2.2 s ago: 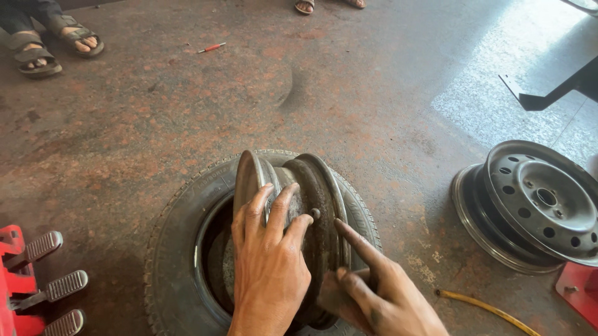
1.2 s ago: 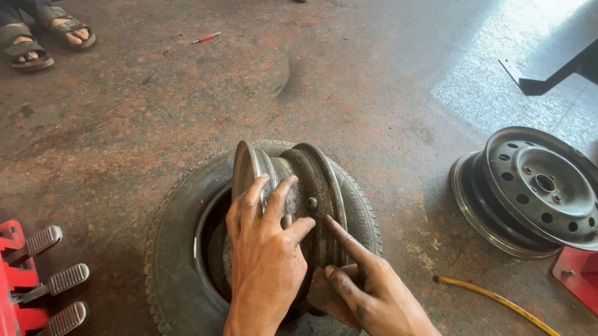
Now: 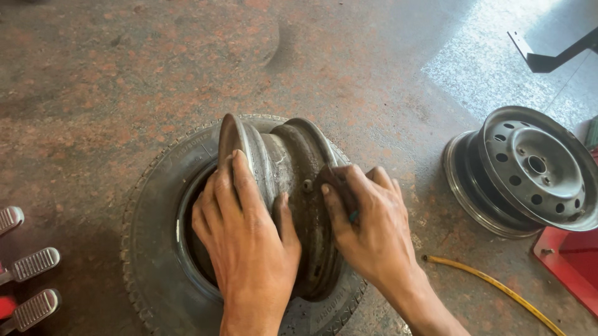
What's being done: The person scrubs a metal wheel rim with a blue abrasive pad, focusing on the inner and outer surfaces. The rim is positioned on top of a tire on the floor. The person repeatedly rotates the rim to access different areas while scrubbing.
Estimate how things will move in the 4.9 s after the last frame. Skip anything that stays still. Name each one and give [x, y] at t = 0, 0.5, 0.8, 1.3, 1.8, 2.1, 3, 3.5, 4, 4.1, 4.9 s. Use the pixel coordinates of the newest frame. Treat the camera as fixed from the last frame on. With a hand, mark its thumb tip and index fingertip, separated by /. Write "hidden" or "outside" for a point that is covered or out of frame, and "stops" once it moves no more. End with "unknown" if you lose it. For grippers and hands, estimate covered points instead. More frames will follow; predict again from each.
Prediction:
brown and blue abrasive pad: [336, 189] [327, 181] [330, 183] [323, 182] [322, 181] [312, 179] [309, 186] [304, 170] [368, 151] [366, 198] [311, 194]
left hand: [283, 199]/[232, 155] [282, 199]/[235, 153] [283, 199]/[236, 154] [281, 203]/[237, 158] [280, 205]/[236, 161] [279, 205]/[235, 161] [279, 208]/[235, 166] [285, 205]/[243, 165] [284, 199]/[243, 160] [281, 196]/[247, 161] [264, 189]/[241, 159]
right hand: [329, 191]/[337, 185] [313, 171]/[322, 174] [312, 170]/[320, 171] [313, 178]/[318, 179] [313, 171]/[319, 171] [311, 174]/[316, 173] [308, 187]/[311, 184] [298, 180]/[303, 174] [362, 153]/[361, 151] [359, 191]/[362, 190] [313, 206]/[314, 201]

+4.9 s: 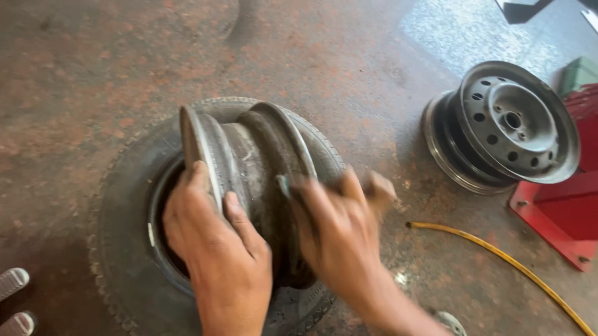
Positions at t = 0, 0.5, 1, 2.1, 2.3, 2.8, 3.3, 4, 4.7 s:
dirty steel wheel rim: [252, 191] [256, 193] [265, 197] [259, 197] [254, 196] [256, 190] [253, 192] [258, 192] [254, 190]
brown and blue abrasive pad: [288, 189] [274, 199] [255, 244] [308, 155] [308, 200] [281, 174] [281, 221] [367, 170] [311, 175]
left hand: [233, 194]/[202, 164] [223, 198]/[214, 168] [223, 200]/[217, 171] [243, 201]/[209, 173] [240, 198]/[209, 174] [248, 209]/[224, 199] [240, 215]/[240, 234] [247, 220]/[224, 206] [242, 222]/[201, 182]
right hand: [291, 201]/[292, 196] [276, 220]/[283, 205] [249, 233]/[254, 227] [294, 162]/[308, 160] [302, 188]/[312, 191] [294, 204]/[296, 198] [289, 237]/[287, 222] [353, 164]/[356, 164] [298, 175]/[303, 173]

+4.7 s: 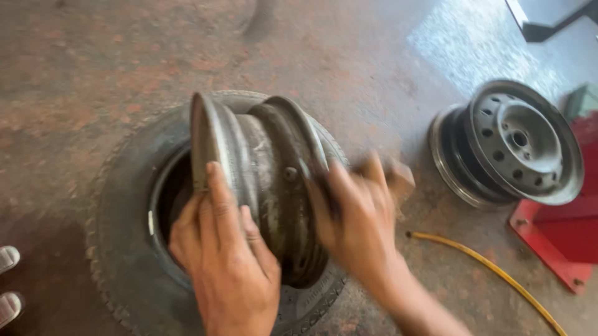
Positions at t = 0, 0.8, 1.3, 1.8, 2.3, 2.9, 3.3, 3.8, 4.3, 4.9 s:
dirty steel wheel rim: [262, 187] [256, 195] [266, 198] [299, 203] [274, 188] [256, 200] [257, 215] [285, 197] [318, 186] [303, 199]
brown and blue abrasive pad: [318, 179] [284, 150] [277, 125] [390, 218] [357, 164] [273, 172] [289, 221] [389, 234] [388, 251] [388, 251]
yellow-handled knife: hidden hidden hidden hidden hidden hidden hidden [373, 304] [364, 307] [493, 244]
left hand: [247, 218]/[212, 174] [249, 212]/[212, 167] [247, 216]/[212, 172] [250, 236]/[228, 198] [251, 221]/[242, 177] [255, 217]/[205, 178] [250, 222]/[202, 184] [258, 220]/[243, 188] [315, 199]/[310, 164] [316, 189]/[320, 170]
right hand: [306, 177]/[311, 176] [279, 162]/[275, 153] [287, 135]/[288, 125] [408, 207]/[390, 198] [370, 168]/[365, 167] [289, 203]/[288, 181] [298, 249]/[291, 229] [383, 239]/[392, 224] [355, 315]/[352, 294] [418, 239]/[411, 240]

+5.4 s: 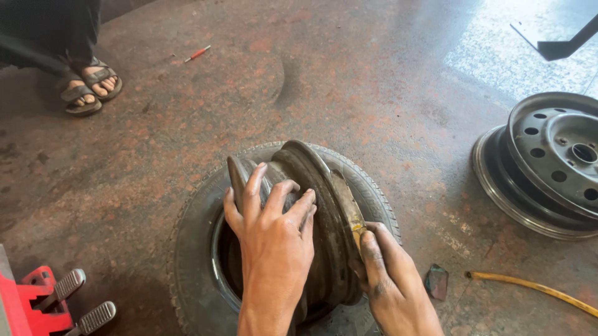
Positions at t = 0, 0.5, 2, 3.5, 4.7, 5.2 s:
dirty steel wheel rim: [299, 229] [295, 231] [270, 205] [261, 217] stops
yellow-handled knife: [355, 224] [349, 229] [273, 180] [264, 199] hidden [374, 299]
left hand: [313, 214]/[311, 196] [294, 218]/[296, 195] [273, 203]/[265, 182] [261, 202]/[212, 172] [247, 205]/[234, 182] [247, 206]/[237, 184]
right hand: [369, 238]/[359, 229] [370, 232]/[359, 235] [316, 227]/[308, 181] [307, 253]/[300, 193] [368, 235]/[372, 212] [311, 208]/[308, 196]

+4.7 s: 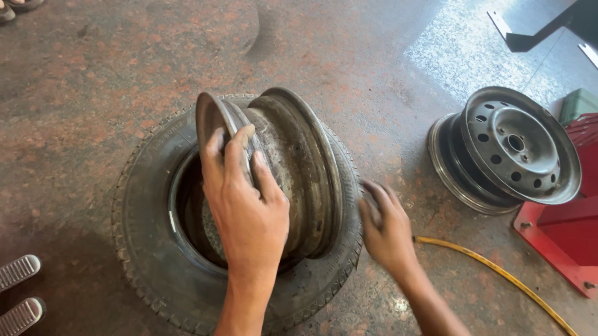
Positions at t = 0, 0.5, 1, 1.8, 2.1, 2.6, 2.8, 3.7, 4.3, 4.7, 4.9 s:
dirty steel wheel rim: [273, 175] [272, 177] [283, 174] [297, 178] [332, 209] [272, 163] [268, 171] [260, 162] [268, 168] [271, 170] [265, 156]
brown and blue abrasive pad: [390, 245] [390, 245] [390, 245] [444, 248] [493, 251] [327, 164] [270, 97] [302, 181] [275, 99] [276, 105] [299, 167]
left hand: [260, 156]/[246, 127] [259, 157]/[249, 131] [286, 173]/[273, 147] [377, 171]/[345, 120] [327, 168]/[284, 129] [249, 120]/[214, 94] [250, 134]/[215, 107] [248, 133]/[211, 107] [256, 141]/[218, 113] [256, 143]/[219, 116] [253, 138]/[216, 109]
right hand: [361, 204]/[366, 183] [313, 171]/[310, 158] [425, 226]/[429, 223] [298, 197]/[301, 153] [349, 211]/[356, 178] [295, 159]/[311, 157] [280, 124]/[287, 118] [302, 188]/[319, 185] [290, 131]/[294, 120] [293, 140]/[293, 125] [303, 180]/[304, 162]

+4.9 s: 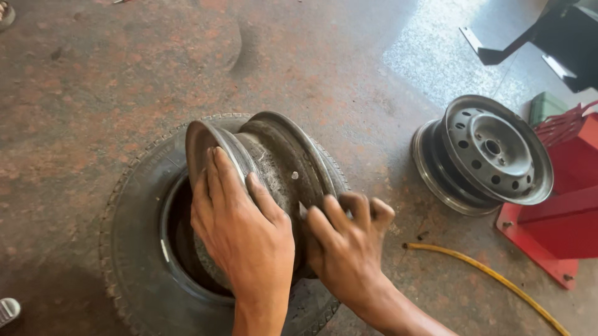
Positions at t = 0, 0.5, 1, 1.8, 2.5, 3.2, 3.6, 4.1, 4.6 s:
dirty steel wheel rim: [266, 194] [266, 204] [268, 202] [275, 203] [273, 192] [272, 193] [271, 192] [272, 198] [271, 193]
brown and blue abrasive pad: [306, 213] [282, 152] [289, 168] [291, 123] [325, 209] [308, 212] [295, 201] [284, 172] [308, 207]
right hand: [304, 214]/[304, 196] [291, 170]/[293, 159] [295, 183]/[296, 171] [297, 127]/[297, 118] [334, 230]/[335, 204] [314, 223]/[311, 192] [306, 219]/[305, 187] [310, 214]/[304, 179] [313, 220]/[314, 189]

